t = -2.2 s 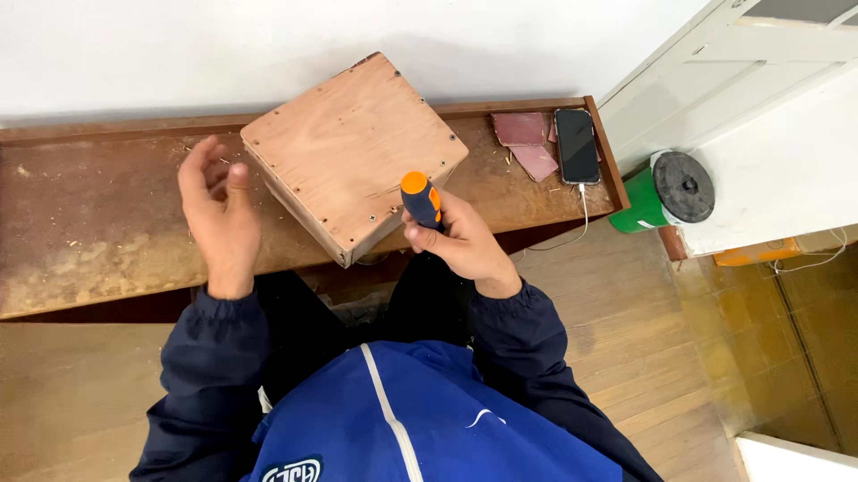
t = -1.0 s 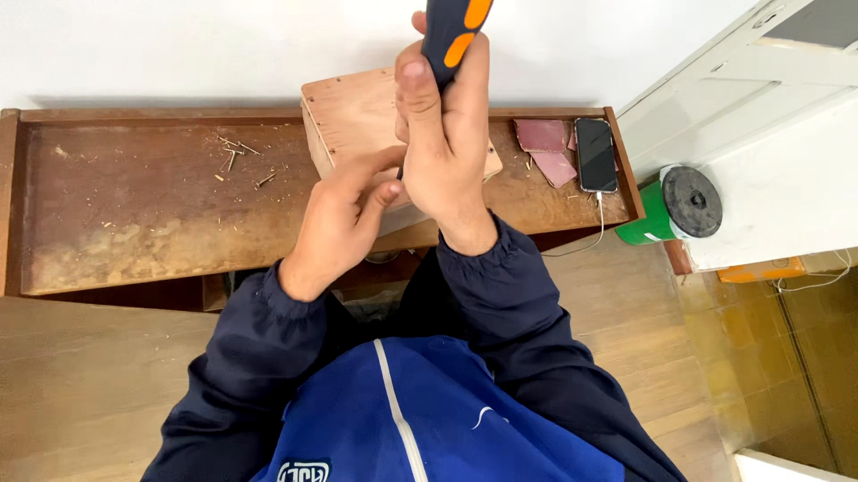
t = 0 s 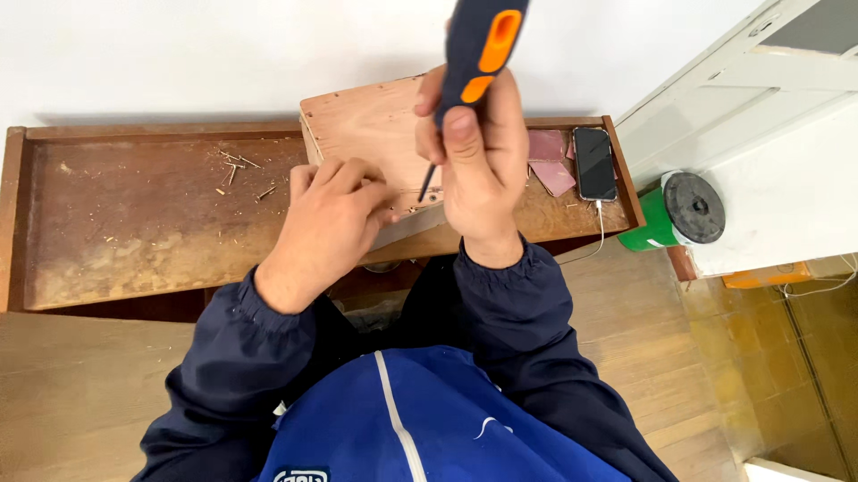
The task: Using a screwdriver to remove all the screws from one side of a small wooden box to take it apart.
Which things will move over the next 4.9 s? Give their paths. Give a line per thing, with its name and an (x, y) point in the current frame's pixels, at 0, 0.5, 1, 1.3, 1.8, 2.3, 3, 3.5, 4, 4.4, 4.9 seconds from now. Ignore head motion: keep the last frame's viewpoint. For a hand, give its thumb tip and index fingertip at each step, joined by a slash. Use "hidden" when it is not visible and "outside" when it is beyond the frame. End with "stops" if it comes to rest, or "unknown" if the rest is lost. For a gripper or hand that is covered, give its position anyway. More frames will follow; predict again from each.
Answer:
blue and orange screwdriver: (468, 78) (537, 71) (539, 70) (535, 69) (497, 79) (517, 87) (507, 83) (501, 85) (531, 63) (534, 77) (502, 83)
left hand: (397, 207)/(394, 198) (397, 197)/(378, 205) (268, 159)/(261, 177) (242, 169)/(239, 176) (262, 160)/(263, 161) (444, 183)/(443, 181) (443, 180)/(449, 185) (446, 180)/(428, 180) (452, 182)/(448, 174) (452, 186)/(439, 184) (451, 183)/(433, 180)
right hand: (462, 109)/(453, 45) (535, 84)/(538, 26) (524, 87)/(528, 53) (511, 87)/(534, 49) (486, 106)/(490, 52) (509, 111)/(507, 50) (521, 104)/(493, 58) (507, 89)/(503, 45) (510, 87)/(507, 31) (493, 94)/(504, 30) (488, 101)/(501, 45)

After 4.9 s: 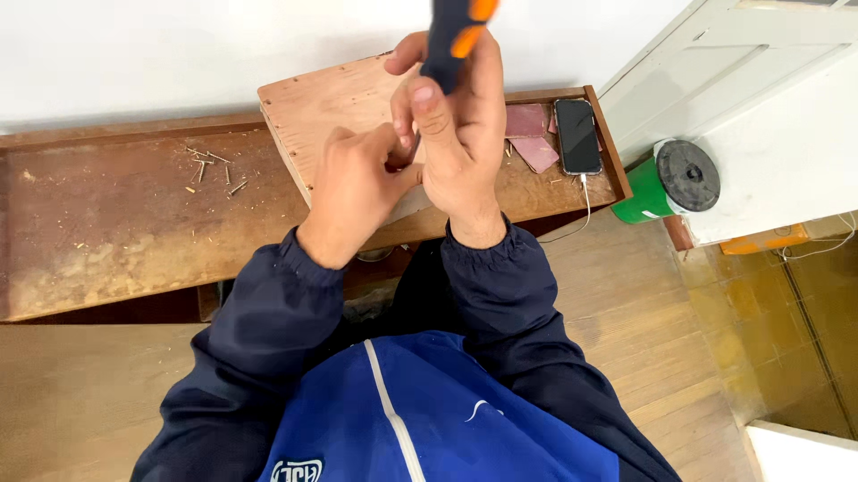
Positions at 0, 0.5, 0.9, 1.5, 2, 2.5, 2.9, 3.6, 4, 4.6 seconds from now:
blue and orange screwdriver: (449, 56) (539, 43) (533, 44) (544, 51) (545, 53) (534, 49) (514, 43) (501, 53) (509, 49) (500, 43)
black screw: hidden hidden (407, 173) (407, 172) (403, 173) (398, 171) (340, 170) (214, 169) (133, 168) (133, 168)
left hand: (420, 167)/(400, 165) (408, 162)/(392, 176) (426, 182)/(394, 177) (428, 170)/(390, 169) (413, 166)/(387, 179) (425, 171)/(384, 178) (282, 122)/(277, 133) (250, 141)/(252, 135) (459, 143)/(468, 139) (466, 163)/(438, 139)
right hand: (436, 76)/(445, 14) (529, 44)/(536, 4) (513, 50)/(513, 33) (517, 47)/(548, 40) (516, 45)/(549, 38) (498, 43)/(551, 23) (500, 44)/(520, 33) (507, 75)/(516, 39) (520, 64)/(523, 21) (524, 42)/(529, 0)

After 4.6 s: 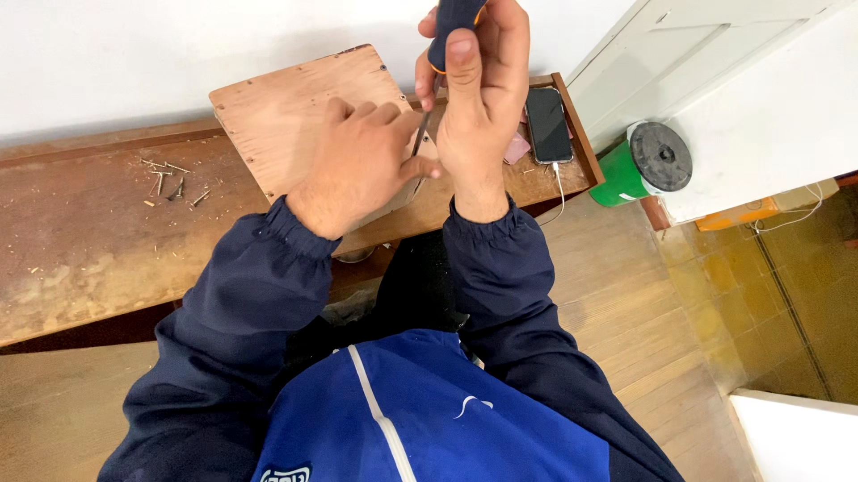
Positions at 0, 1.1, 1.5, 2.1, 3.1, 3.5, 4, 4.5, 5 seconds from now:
blue and orange screwdriver: (446, 43) (469, 117) (454, 140) (445, 213) (478, 163) (440, 80) (369, 44) (346, 39) (341, 54)
small wooden box: (319, 131) (326, 146) (325, 145) (346, 165) (322, 162) (354, 142) (338, 140) (345, 138) (348, 136)
left hand: (432, 164)/(402, 141) (197, 202)/(177, 184) (177, 185)/(164, 182) (279, 218)/(244, 174) (354, 266)/(311, 200) (346, 219)/(329, 174) (336, 188)/(350, 161) (347, 183)/(354, 173) (356, 186)/(333, 182)
right hand: (470, 41)/outside (451, 116)/(447, 127) (432, 142)/(438, 147) (422, 225)/(433, 235) (501, 171)/(448, 145) (447, 84)/(407, 52) (356, 51)/(337, 31) (316, 50)/(326, 46) (368, 61)/outside

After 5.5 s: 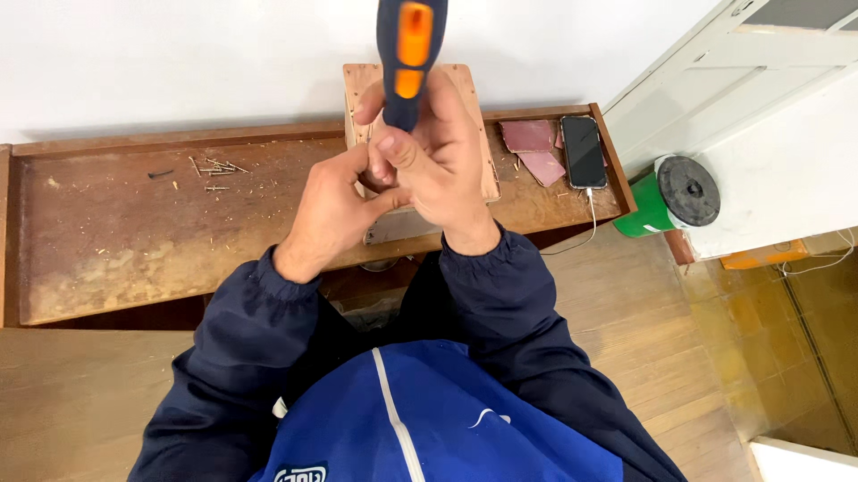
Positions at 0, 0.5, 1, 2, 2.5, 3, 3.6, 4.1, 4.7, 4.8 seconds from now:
blue and orange screwdriver: (406, 80) (449, 85) (499, 94) (509, 105) (512, 113) (524, 118) (521, 106) (530, 108) (505, 105) (504, 105)
left hand: (409, 193)/(381, 189) (409, 211)/(400, 191) (406, 199)/(384, 200) (439, 194)/(437, 183) (455, 192)/(449, 192) (466, 201)/(441, 191) (460, 194)/(456, 194) (459, 197)/(449, 191) (451, 192)/(450, 193) (446, 188)/(454, 194)
right hand: (385, 132)/(386, 77) (454, 122)/(427, 59) (511, 112)/(484, 61) (525, 122)/(508, 68) (517, 129)/(503, 75) (530, 137)/(523, 82) (534, 115)/(518, 71) (535, 126)/(519, 73) (528, 97)/(498, 64) (543, 109)/(519, 59)

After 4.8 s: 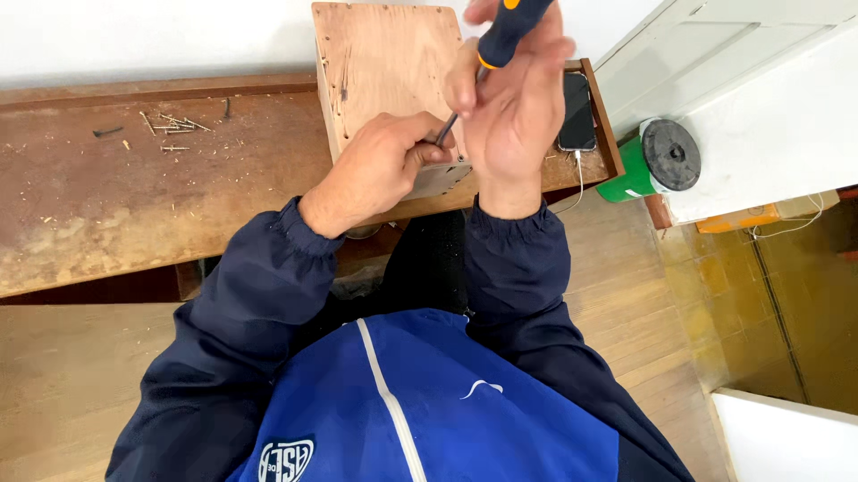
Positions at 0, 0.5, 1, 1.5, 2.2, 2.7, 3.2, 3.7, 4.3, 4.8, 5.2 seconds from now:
blue and orange screwdriver: (499, 47) (531, 39) (534, 34) (536, 43) (612, 66) (598, 60) (571, 52) (594, 54) (577, 56) (579, 57) (554, 57)
thin metal screw: hidden hidden hidden (447, 146) hidden hidden hidden hidden hidden (259, 140) (259, 140)
left hand: (431, 147)/(441, 153) (439, 149)/(450, 150) (453, 158)/(436, 144) (435, 149)/(451, 155) (447, 175)/(440, 140) (429, 146)/(440, 136) (361, 114)/(368, 112) (223, 128)/(220, 111) (311, 100)/(305, 90) (484, 146)/(482, 153) (483, 151)/(462, 143)
right hand: (544, 52)/outside (528, 49)/(514, 17) (507, 67)/outside (516, 69)/(519, 14) (620, 68)/(658, 17) (610, 60)/(626, 12) (559, 57)/(586, 8) (588, 54)/(615, 16) (565, 47)/(614, 11) (565, 55)/(583, 39) (593, 40)/(557, 11)

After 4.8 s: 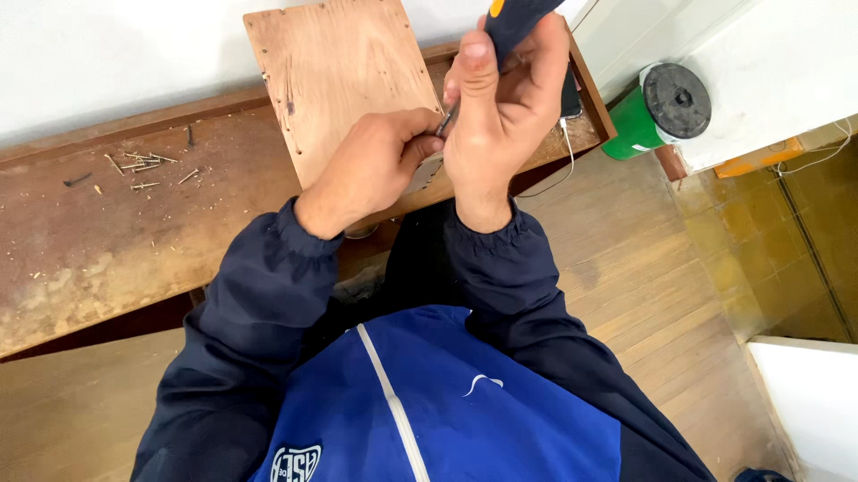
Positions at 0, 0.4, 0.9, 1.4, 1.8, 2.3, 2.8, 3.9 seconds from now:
blue and orange screwdriver: (499, 37) (473, 42) (480, 32) (465, 43) (467, 31) (454, 31) (466, 33) (610, 42)
left hand: (437, 140)/(437, 148) (442, 143)/(417, 139) (440, 136)/(437, 147) (449, 145)/(418, 142) (448, 145)/(431, 138) (439, 144)/(427, 140) (452, 141)/(413, 132) (441, 143)/(414, 144)
right hand: (480, 39)/(501, 15) (512, 15)/outside (509, 9)/outside (487, 24)/(456, 8) (493, 33)/outside (473, 45)/outside (470, 41)/outside (639, 49)/(641, 5)

